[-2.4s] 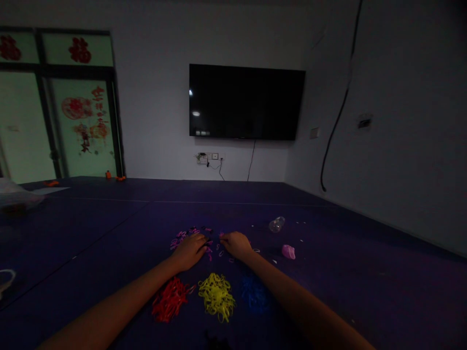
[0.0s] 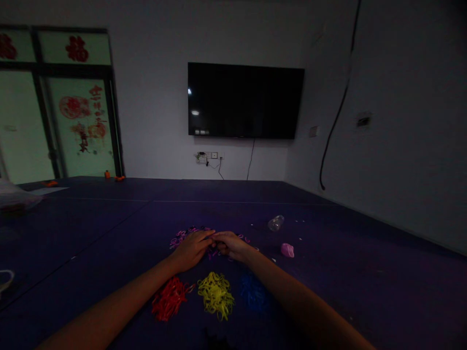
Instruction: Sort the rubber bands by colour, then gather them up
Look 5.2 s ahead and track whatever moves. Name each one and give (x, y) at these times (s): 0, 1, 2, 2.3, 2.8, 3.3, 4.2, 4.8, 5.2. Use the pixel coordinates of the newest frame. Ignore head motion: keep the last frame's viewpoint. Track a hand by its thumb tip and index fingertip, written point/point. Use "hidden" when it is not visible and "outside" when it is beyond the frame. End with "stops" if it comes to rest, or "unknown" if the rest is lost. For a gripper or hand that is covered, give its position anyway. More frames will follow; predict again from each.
left hand: (205, 248)/(216, 244) (203, 243)/(207, 244) (204, 246)/(212, 244) (205, 246)/(215, 239) (208, 252)/(221, 243) (204, 244)/(212, 241) (204, 242)/(211, 244) (204, 245)/(206, 250) (201, 243)/(205, 248)
right hand: (211, 238)/(212, 240) (219, 238)/(213, 239) (224, 230)/(224, 233) (224, 231)/(223, 234) (213, 229)/(213, 237) (215, 226)/(212, 233) (221, 241)/(221, 241) stops

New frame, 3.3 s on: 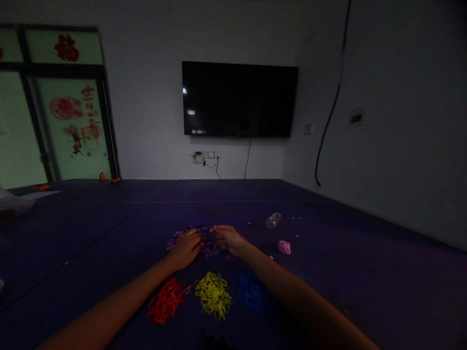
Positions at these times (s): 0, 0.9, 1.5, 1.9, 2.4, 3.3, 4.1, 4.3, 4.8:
pile of black rubber bands: (213, 342) (213, 342) (213, 342) (213, 342) (213, 342) (213, 342) (213, 342) (213, 342) outside
left hand: (202, 244)/(209, 241) (202, 242)/(208, 243) (201, 245)/(204, 250) (199, 243)/(202, 248) (199, 245)/(204, 249) (201, 245)/(204, 254) (196, 229)/(198, 233) (201, 271)/(204, 281) (198, 340)/(204, 347)
right hand: (213, 226)/(210, 233) (219, 240)/(219, 240) (219, 240)/(219, 243) (219, 241)/(218, 242) (220, 240)/(220, 241) (217, 237)/(220, 239) (211, 226)/(217, 235) (207, 287)/(213, 298) outside

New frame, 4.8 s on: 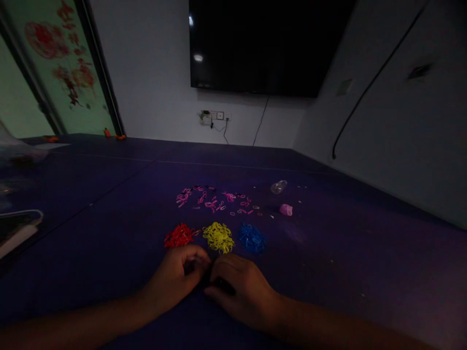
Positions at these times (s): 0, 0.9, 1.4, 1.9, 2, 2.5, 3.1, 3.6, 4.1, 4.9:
pile of black rubber bands: (210, 282) (206, 279) (221, 271) stops
left hand: (206, 266)/(210, 270) (197, 236)/(204, 236) (191, 190)/(196, 191) (199, 199)/(206, 199) (199, 199)/(206, 199) (193, 193)/(203, 188) (181, 187)/(185, 188) (186, 191)/(188, 194) (187, 191)/(188, 196) (186, 188)/(191, 188)
right hand: (206, 291)/(208, 286) (209, 325)/(191, 298) (226, 195)/(218, 193) (221, 198)/(211, 196) (222, 200)/(213, 199) (228, 202)/(222, 203) (226, 203)/(220, 200) (230, 199)/(221, 196) (231, 199)/(222, 197) (229, 199)/(224, 200)

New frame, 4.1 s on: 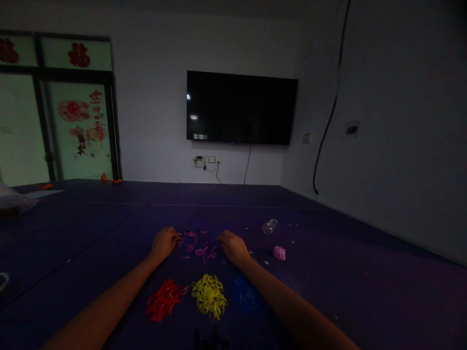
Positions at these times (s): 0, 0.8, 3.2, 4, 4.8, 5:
left hand: (177, 237)/(178, 243) (177, 234)/(182, 233) (186, 225)/(184, 228) (190, 224)/(185, 234) (191, 227)/(188, 233) (191, 233)/(189, 236)

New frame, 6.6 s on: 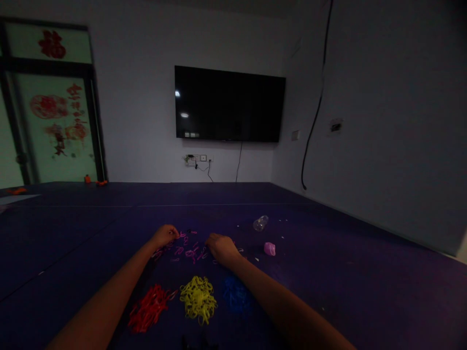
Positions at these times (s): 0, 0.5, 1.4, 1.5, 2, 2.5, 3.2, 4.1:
pile of black rubber bands: (198, 344) (198, 344) (198, 344) (198, 344) (198, 344) (198, 344) outside outside
left hand: (178, 237)/(178, 239) (180, 233)/(177, 235) (190, 232)/(189, 234) (189, 233)/(188, 236) (189, 231)/(189, 236) (190, 333)/(191, 344) outside/(197, 349) (183, 341)/(199, 340)

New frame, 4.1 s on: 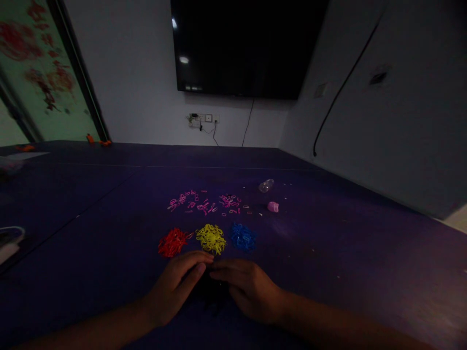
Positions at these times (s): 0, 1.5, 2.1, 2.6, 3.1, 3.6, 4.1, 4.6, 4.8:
left hand: (205, 264)/(216, 264) (191, 244)/(199, 253) (163, 197)/(166, 190) (197, 193)/(197, 193) (202, 187)/(206, 188) (190, 181)/(203, 189) (185, 189)/(187, 209) (180, 185)/(189, 205) (188, 188)/(197, 209)
right hand: (232, 283)/(208, 276) (216, 287)/(208, 292) (246, 198)/(244, 196) (219, 191)/(216, 191) (216, 187)/(209, 188) (222, 188)/(211, 193) (230, 194)/(229, 212) (230, 189)/(227, 207) (223, 194)/(219, 213)

